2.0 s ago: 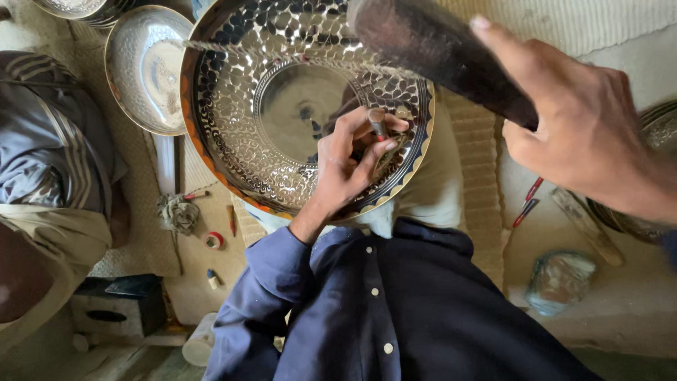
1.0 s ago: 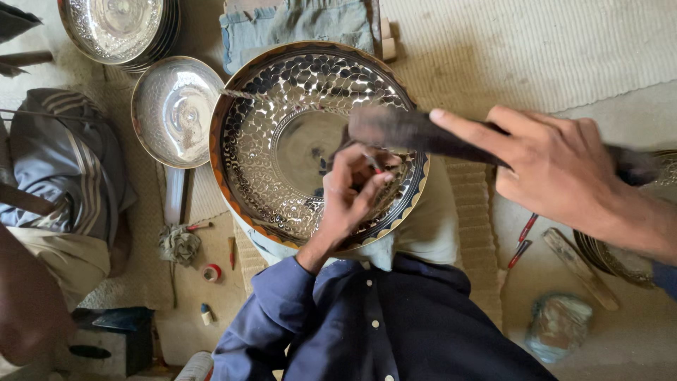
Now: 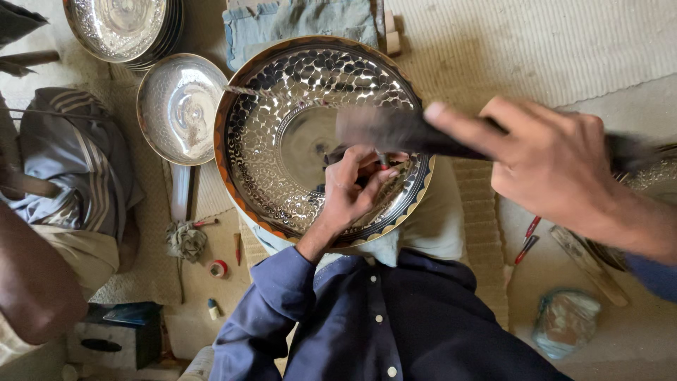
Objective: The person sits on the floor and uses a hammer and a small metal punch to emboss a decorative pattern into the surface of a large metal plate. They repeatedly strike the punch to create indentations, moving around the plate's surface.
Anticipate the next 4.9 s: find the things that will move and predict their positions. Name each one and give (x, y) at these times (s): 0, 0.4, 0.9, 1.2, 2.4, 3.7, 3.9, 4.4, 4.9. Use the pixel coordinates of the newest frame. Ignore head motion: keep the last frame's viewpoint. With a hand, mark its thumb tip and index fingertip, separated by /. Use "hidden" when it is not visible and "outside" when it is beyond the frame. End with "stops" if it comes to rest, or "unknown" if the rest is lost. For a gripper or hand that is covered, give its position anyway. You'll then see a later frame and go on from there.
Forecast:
dark wooden mallet stick: (481, 138) (487, 138) (469, 120) (488, 137) (546, 79) (492, 112) (494, 112) (501, 137) (496, 137)
metal punch with red band: (383, 162) (382, 162) (385, 162) (387, 164) (389, 153) (393, 152) (392, 152) (387, 159) (381, 155)
left hand: (389, 171)/(381, 148) (390, 169)/(383, 143) (392, 174)/(387, 145) (393, 172)/(387, 148) (392, 166)/(388, 139) (393, 165)/(394, 133) (391, 164)/(396, 133) (388, 166)/(391, 143) (389, 158)/(382, 132)
right hand: (501, 133)/(441, 114) (509, 134)/(439, 114) (498, 142)/(471, 86) (516, 133)/(454, 117) (497, 132)/(499, 95) (517, 147)/(510, 89) (519, 141)/(513, 85) (530, 133)/(467, 113) (518, 134)/(467, 121)

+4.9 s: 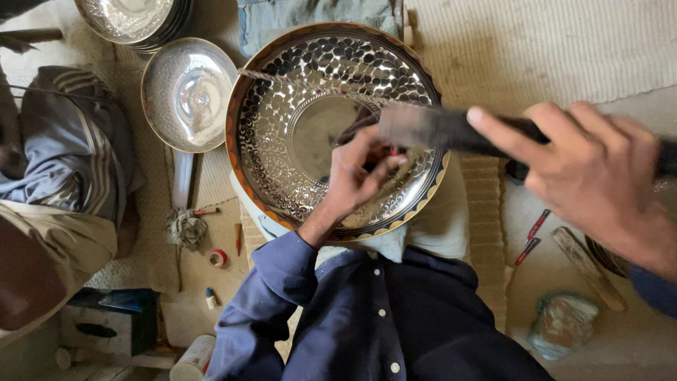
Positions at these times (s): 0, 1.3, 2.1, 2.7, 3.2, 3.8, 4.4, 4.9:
dark wooden mallet stick: (513, 138) (489, 119) (502, 125) (499, 124) (499, 114) (539, 178) (538, 199) (517, 180)
metal punch with red band: (394, 150) (402, 139) (402, 143) (398, 140) (357, 141) (349, 169) (341, 200) (339, 178)
left hand: (402, 154)/(397, 126) (397, 154)/(402, 127) (406, 156)/(405, 122) (402, 151)/(402, 120) (379, 152)/(357, 118) outside/(414, 377) (370, 216)/(339, 194) (361, 186)/(330, 161)
right hand: (536, 136)/(486, 120) (524, 147)/(501, 91) (551, 144)/(497, 98) (555, 145)/(502, 99) (520, 143)/(534, 91) (460, 185)/(515, 161) (461, 192)/(514, 169) (462, 210)/(491, 193)

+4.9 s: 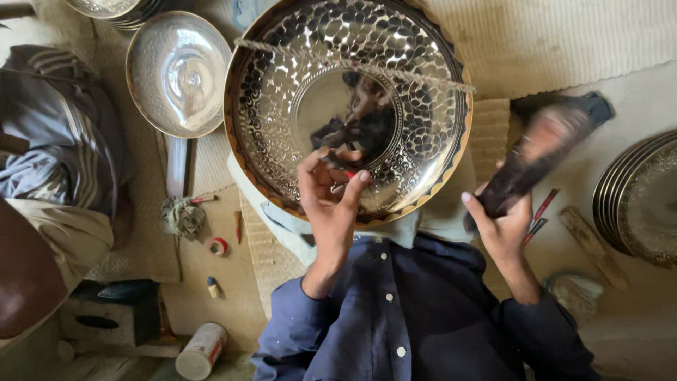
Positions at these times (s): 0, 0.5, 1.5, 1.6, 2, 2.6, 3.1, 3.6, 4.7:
dark wooden mallet stick: (526, 164) (499, 151) (468, 144) (469, 142) (428, 116) (472, 133) (461, 128) (448, 110) (478, 126)
metal punch with red band: (342, 168) (362, 173) (364, 177) (367, 178) (367, 172) (371, 177) (370, 171) (371, 172) (368, 176)
left hand: (365, 175)/(331, 150) (379, 179)/(354, 153) (379, 179)/(354, 166) (379, 181)/(357, 163) (379, 180)/(361, 159) (381, 179)/(363, 155) (383, 180)/(367, 154) (381, 180)/(369, 153) (379, 178)/(363, 156)
right hand: (468, 197)/(498, 178) (472, 201)/(499, 164) (479, 160)/(427, 125) (475, 155)/(421, 124) (460, 149)/(442, 90) (503, 134)/(432, 102) (509, 139)/(440, 92) (515, 138)/(439, 95) (521, 132)/(444, 95)

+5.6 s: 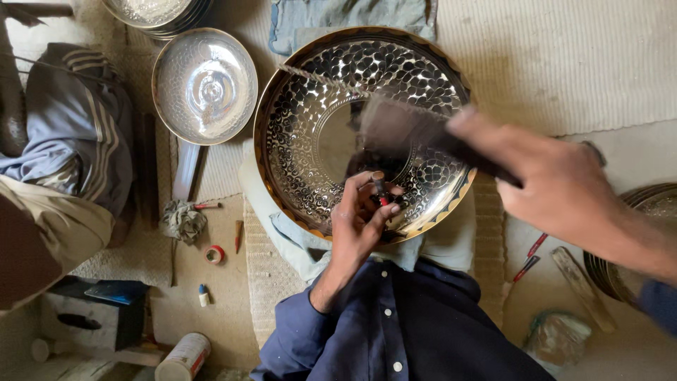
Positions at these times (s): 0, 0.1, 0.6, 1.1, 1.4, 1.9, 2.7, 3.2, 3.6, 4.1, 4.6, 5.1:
dark wooden mallet stick: (465, 146) (485, 165) (474, 142) (497, 164) (467, 147) (487, 168) (485, 170) (482, 231) (464, 259) (447, 256) stops
metal punch with red band: (381, 190) (381, 192) (382, 191) (383, 196) (383, 191) (383, 195) (263, 214) (238, 279) hidden hidden hidden (318, 191)
left hand: (391, 204)/(378, 176) (391, 204)/(378, 176) (393, 203)/(381, 173) (393, 202)/(380, 173) (392, 202)/(382, 173) (390, 202)/(379, 175) (283, 210)/(244, 206) (267, 236)/(225, 241) (287, 247)/(241, 245) (293, 265)/(249, 260) (295, 263)/(252, 257) (342, 194)/(311, 180)
right hand: (504, 179)/(454, 131) (511, 179)/(457, 131) (510, 181)/(452, 122) (511, 176)/(456, 129) (513, 180)/(457, 121) (517, 176)/(455, 135) (497, 178)/(522, 146) (479, 228)/(495, 217) (479, 250)/(473, 227) (510, 237)/(487, 209) (492, 201)/(500, 185) (481, 132)/(490, 145)

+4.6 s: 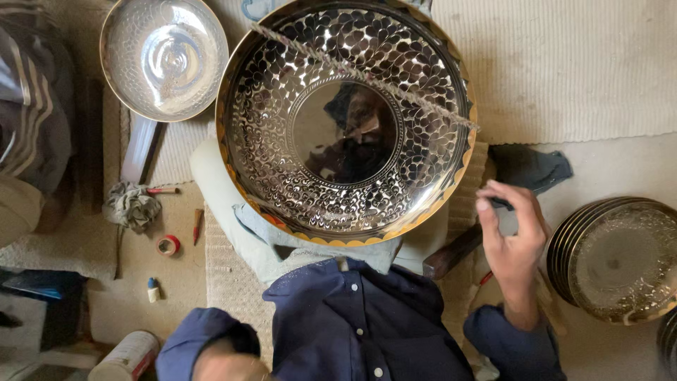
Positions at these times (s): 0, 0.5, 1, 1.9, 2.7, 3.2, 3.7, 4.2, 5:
dark wooden mallet stick: (455, 252) (455, 252) (455, 252) (455, 252) (535, 246) (516, 206) (523, 227) (450, 181) (444, 194)
metal punch with red band: hidden (309, 178) (283, 127) (326, 152) (357, 159) (361, 170) (367, 168) stops
large patterned metal plate with scalloped rim: (346, 123) (357, 111) (357, 107) (367, 113) stops
left hand: (281, 255)/(234, 246) (333, 183)/(302, 165) (293, 135)/(282, 114) (340, 167)/(325, 133) (361, 175)/(363, 144) (354, 178)/(373, 157) (358, 179)/(376, 158) (358, 180)/(376, 158) (349, 178)/(382, 157)
right hand: (483, 199)/(493, 183) (479, 127)/(486, 142) (438, 188)/(439, 201) (477, 188)/(482, 184) (478, 236)/(536, 211) (472, 224)/(516, 202) (493, 215)/(534, 190) (481, 204)/(492, 164) (483, 202)/(507, 148)

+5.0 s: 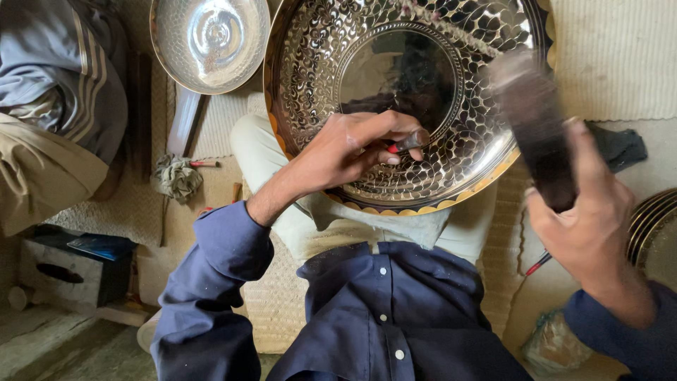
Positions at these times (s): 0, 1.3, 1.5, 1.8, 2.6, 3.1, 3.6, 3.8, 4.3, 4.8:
dark wooden mallet stick: (540, 138) (622, 130) (631, 127) (511, 150) (574, 167) (535, 145) (512, 152) (510, 152) (536, 135) (515, 150)
left hand: (381, 152)/(421, 128) (392, 149)/(411, 122) (393, 146)/(416, 123) (391, 150)/(418, 125) (391, 154)/(415, 123) (393, 153)/(411, 118) (386, 150)/(412, 116) (389, 151)/(412, 119) (393, 154)/(411, 126) (391, 157)/(408, 125)
right hand: (535, 187)/(578, 121) (564, 179)/(635, 123) (548, 179)/(573, 153) (555, 185)/(531, 129) (504, 202)/(563, 175) (523, 194)/(539, 141) (534, 193)/(527, 133) (529, 193)/(528, 134) (527, 191)/(540, 125) (549, 194)/(540, 128)

